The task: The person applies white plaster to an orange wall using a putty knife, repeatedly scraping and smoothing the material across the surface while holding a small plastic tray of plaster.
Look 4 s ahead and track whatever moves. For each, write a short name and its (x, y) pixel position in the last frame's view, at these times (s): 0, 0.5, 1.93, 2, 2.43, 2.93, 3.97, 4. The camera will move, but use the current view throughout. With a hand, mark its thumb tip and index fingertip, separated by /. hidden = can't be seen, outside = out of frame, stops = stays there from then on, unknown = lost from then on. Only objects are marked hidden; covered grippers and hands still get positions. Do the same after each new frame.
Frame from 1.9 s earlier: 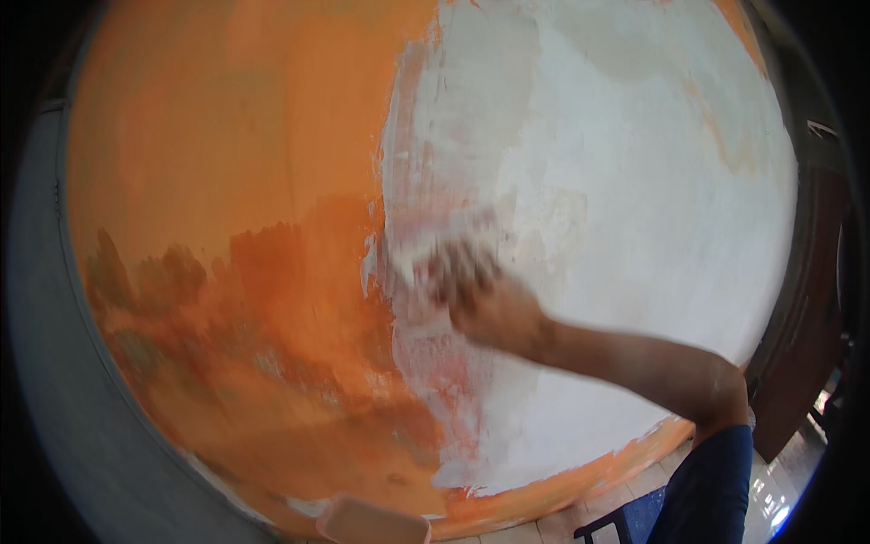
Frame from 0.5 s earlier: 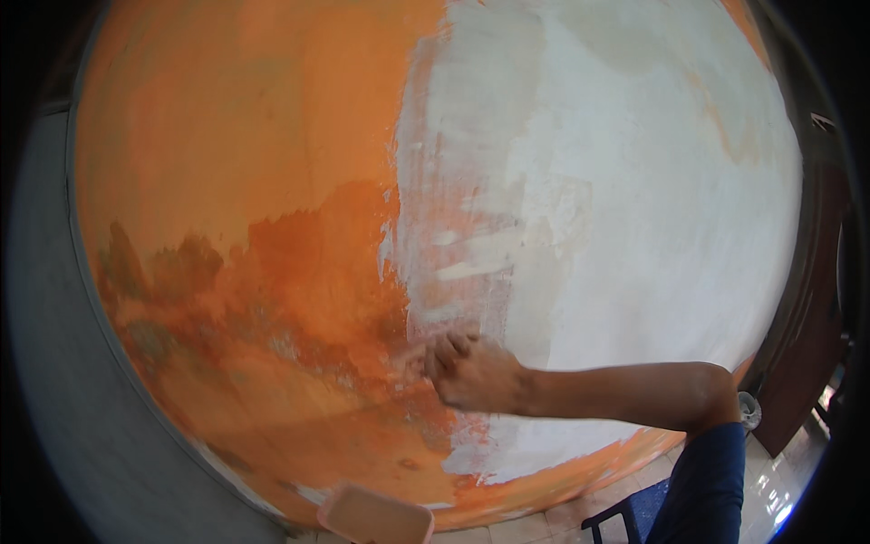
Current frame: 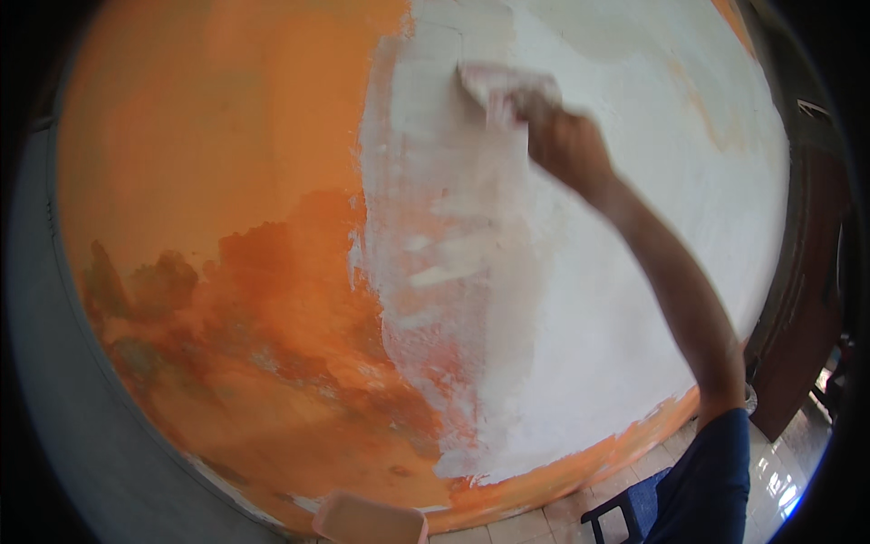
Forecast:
red putty knife smeared with plaster: (503, 92) (505, 262) (491, 70) (488, 82) (467, 154) (465, 213) (457, 355) (449, 279)
right hand: (538, 130)/(523, 112) (566, 282)/(541, 265) (522, 106)/(503, 87) (514, 21)/(498, 13) (497, 201)/(477, 168) (498, 30)/(486, 26) (486, 298)/(477, 276) (492, 281)/(482, 261)

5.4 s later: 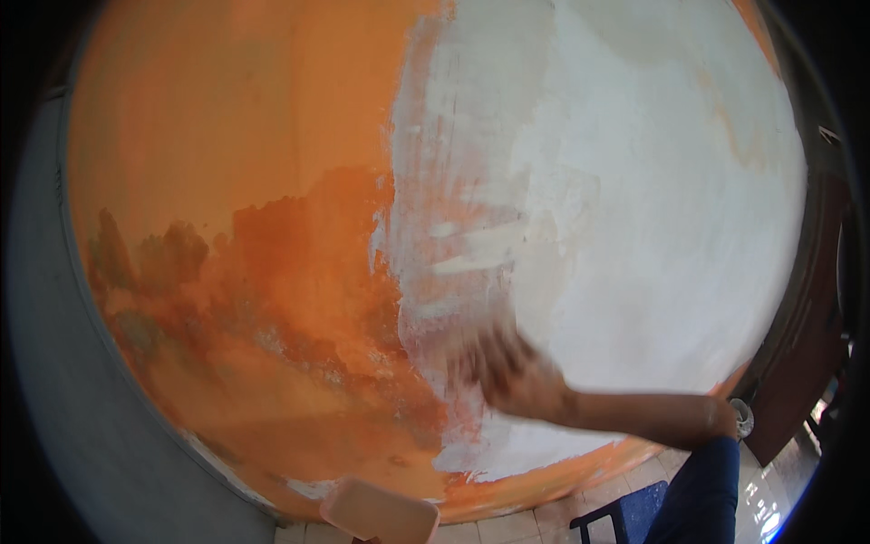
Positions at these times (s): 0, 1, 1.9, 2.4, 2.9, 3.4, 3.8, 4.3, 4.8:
red putty knife smeared with plaster: (459, 345) (534, 337) (510, 487) (466, 513) (456, 518) (449, 523) stops
small pink plastic plaster tray: (381, 514) (377, 524) (428, 536) (455, 531) (456, 532) (457, 529) (447, 528) stops
left hand: (377, 535)/(375, 524) outside/(377, 534) outside/(418, 534) outside/(441, 529) outside/(439, 530) outside/(438, 528) outside/(433, 529) stops
right hand: (489, 371)/(485, 348) (564, 357)/(546, 346) (535, 495)/(517, 483) (486, 516)/(483, 505) (466, 525)/(467, 513) (459, 533)/(464, 520) (452, 537)/(457, 518) (450, 543)/(452, 520) (449, 535)/(456, 514)

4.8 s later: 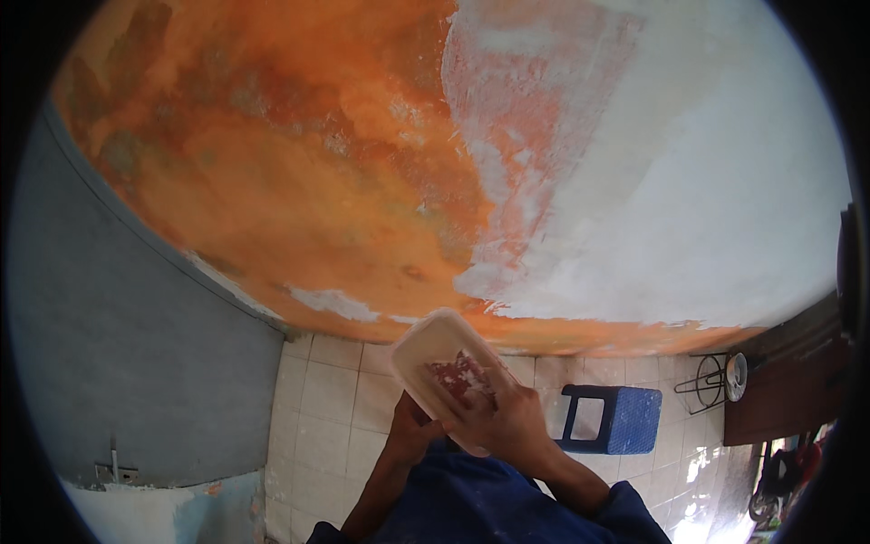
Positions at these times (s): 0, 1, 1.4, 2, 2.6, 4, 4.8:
red putty knife smeared with plaster: (461, 382) (478, 380) (509, 374) (511, 352) (517, 345) (532, 337) (523, 330)
small pink plastic plaster tray: (455, 381) (468, 396) (464, 393) (456, 385) (455, 384) (465, 386) (472, 381)
left hand: (452, 424)/(439, 375) (462, 436)/(445, 385) (456, 431)/(438, 388) (448, 427)/(425, 379) (444, 420)/(431, 377) (446, 419)/(440, 379) (447, 406)/(453, 377)
right hand: (463, 404)/(478, 374) (495, 386)/(498, 368) (523, 386)/(534, 382) (525, 362)/(531, 349) (526, 360)/(529, 338) (544, 352)/(543, 337) (552, 345)/(535, 331)

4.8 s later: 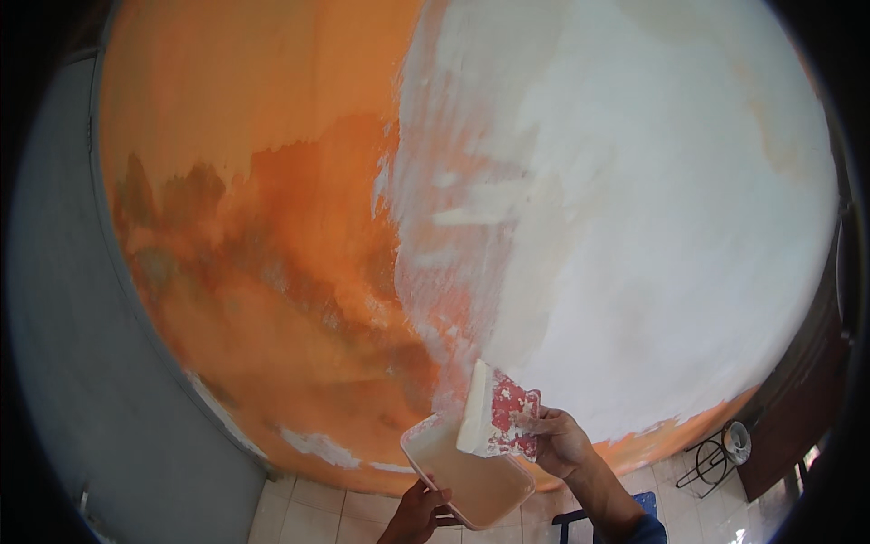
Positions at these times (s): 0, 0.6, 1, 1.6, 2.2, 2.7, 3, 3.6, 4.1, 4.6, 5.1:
red putty knife smeared with plaster: (500, 412) (495, 408) (486, 402) (488, 400) (481, 405) outside outside outside outside outside (461, 91)
small pink plastic plaster tray: (466, 472) (464, 468) (454, 471) (447, 473) (438, 471) (447, 483) (422, 472) (413, 459) (401, 456) (393, 462) (382, 466)
left hand: (449, 490)/(450, 475) (439, 481)/(447, 472) (430, 480)/(442, 473) (418, 487)/(428, 475) (410, 488)/(421, 475) (412, 494)/(431, 494) (391, 492)/(406, 488) (384, 481)/(396, 476) (374, 479)/(387, 476) (367, 486)/(378, 479) (356, 488)/(369, 486)
right hand: (523, 417)/(509, 413) (519, 410)/(505, 407) (512, 399)/(501, 394) (504, 407)/(499, 400) (506, 406)/(492, 402) outside outside outside outside (594, 21)/outside (491, 118)/(482, 96)

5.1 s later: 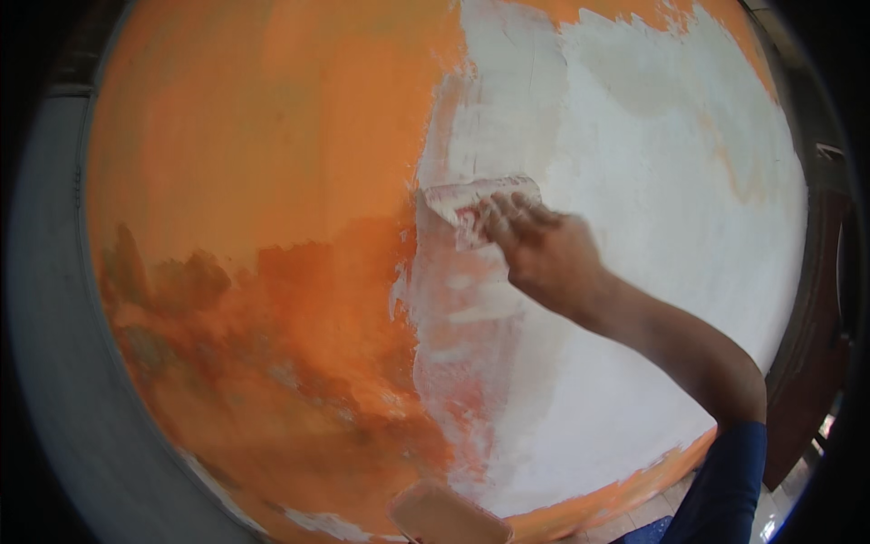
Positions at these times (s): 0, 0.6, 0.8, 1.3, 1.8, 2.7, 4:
red putty knife smeared with plaster: (478, 207) (553, 267) (565, 45) (514, 268) (511, 82) (519, 53) (535, 295)
small pink plastic plaster tray: (449, 518) (456, 521) (469, 518) (457, 524) (454, 521) (450, 523) (431, 522)
left hand: (431, 542)/(440, 538) outside/(449, 539) (451, 539)/(460, 534) outside/(448, 540) (435, 541)/(444, 537) outside/(439, 538) outside/(424, 542)
right hand: (506, 227)/(496, 208) (579, 285)/(565, 261) (602, 71)/(577, 49) (554, 286)/(531, 261) (524, 120)/(516, 115) (563, 83)/(526, 66) (579, 340)/(549, 305)

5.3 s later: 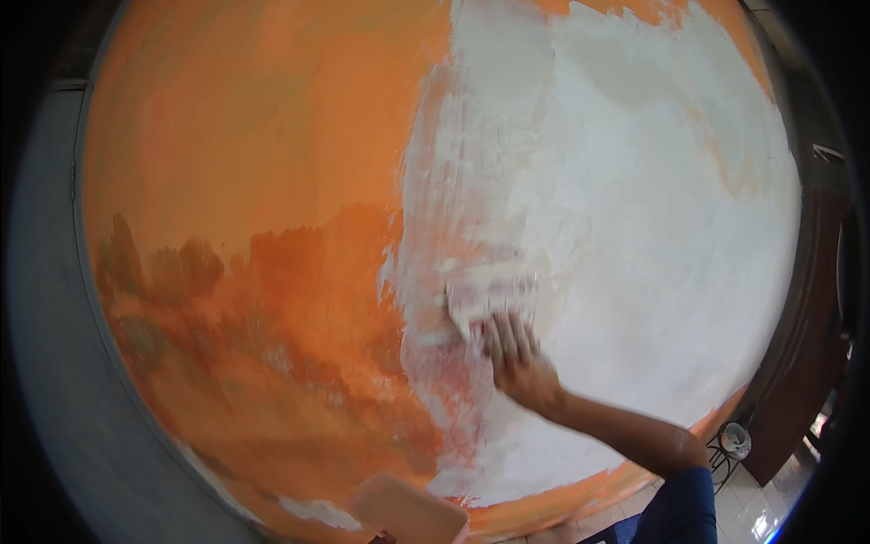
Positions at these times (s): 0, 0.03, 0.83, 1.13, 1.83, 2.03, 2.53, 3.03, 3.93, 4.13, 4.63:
red putty knife smeared with plaster: (489, 302) (489, 343) (487, 257) (490, 159) outside (488, 185) outside (468, 356) (532, 36) (508, 250) hidden
small pink plastic plaster tray: (409, 513) (408, 512) (393, 516) (401, 509) (387, 505) (384, 511) (385, 504) (382, 512) (398, 502) (393, 511) (403, 502)
left hand: (389, 531)/(402, 529) (389, 532)/(401, 529) (376, 536)/(386, 533) (382, 530)/(395, 529) (373, 531)/(385, 528) (370, 533)/(382, 530) (369, 527)/(381, 526) (368, 534)/(380, 530) (381, 529)/(392, 527) (378, 533)/(388, 530) (385, 527)/(396, 524)
right hand: (505, 353)/(496, 325) (508, 381)/(497, 355) (536, 304)/(501, 264) (510, 214)/(493, 176) (532, 19)/(511, 8) (504, 238)/(485, 205) (528, 9)/(523, 2) (482, 392)/(474, 367) (565, 72)/(541, 54) (526, 310)/(513, 282) outside

